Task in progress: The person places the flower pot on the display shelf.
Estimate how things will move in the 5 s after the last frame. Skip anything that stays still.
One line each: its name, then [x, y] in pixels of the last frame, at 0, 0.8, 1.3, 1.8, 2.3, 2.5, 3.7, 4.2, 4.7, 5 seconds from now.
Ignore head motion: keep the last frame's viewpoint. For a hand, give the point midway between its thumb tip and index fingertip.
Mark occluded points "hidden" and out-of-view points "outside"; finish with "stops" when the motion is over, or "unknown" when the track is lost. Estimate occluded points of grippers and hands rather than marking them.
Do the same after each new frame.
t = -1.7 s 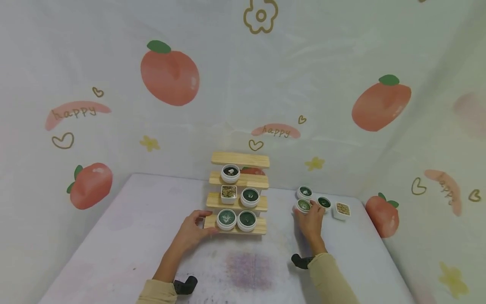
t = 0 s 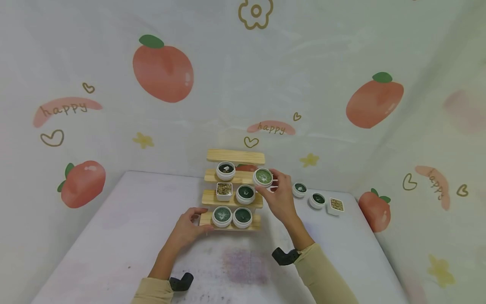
round white pot with light green plant: [263, 177] [249, 173] stops
right hand: [260, 179] [247, 175] [246, 174] [248, 174] [267, 179] [283, 183] [329, 203] [333, 205] [336, 208] [338, 208]

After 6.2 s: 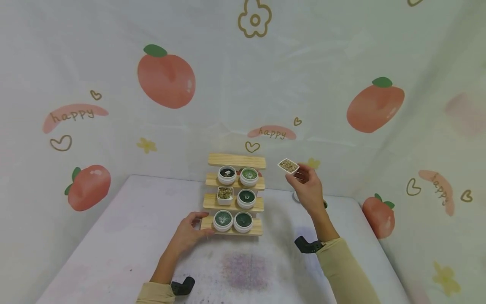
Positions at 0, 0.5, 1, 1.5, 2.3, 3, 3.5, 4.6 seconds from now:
square white pot with yellowish plant: [288, 167] [261, 163] [240, 153] [224, 151] stops
right hand: [291, 171] [265, 165] [244, 154] [227, 149] [222, 149] [241, 155] [253, 156] [298, 192]

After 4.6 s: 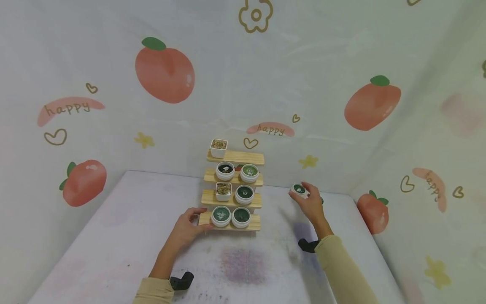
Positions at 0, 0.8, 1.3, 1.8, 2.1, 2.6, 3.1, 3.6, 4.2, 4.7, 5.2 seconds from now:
round white pot with dark green plant: hidden [316, 201] [317, 202] [319, 197] [315, 185] [293, 171] [265, 162] [252, 153] [247, 148] [240, 149] [238, 149]
right hand: [296, 189] [314, 200] [317, 201] [319, 196] [315, 184] [290, 170] [264, 161] [249, 151] [245, 146] [238, 146] [237, 146]

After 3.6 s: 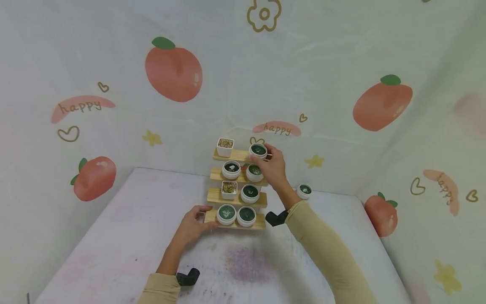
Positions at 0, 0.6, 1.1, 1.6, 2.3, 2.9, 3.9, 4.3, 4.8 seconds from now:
round white pot with dark green plant: [258, 152] [253, 147] [246, 148] stops
right hand: [254, 150] [251, 145] [244, 145] [243, 145] [257, 149] [278, 164] [302, 190] stops

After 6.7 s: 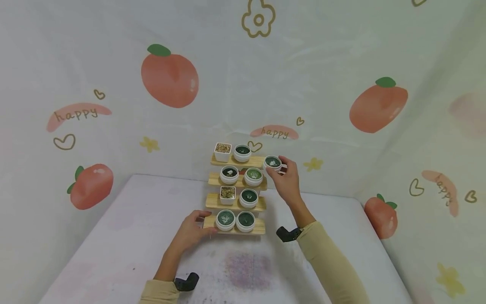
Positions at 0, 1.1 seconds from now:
round white pot with green and white plant: [273, 164] [260, 156]
right hand: [271, 163] [260, 154]

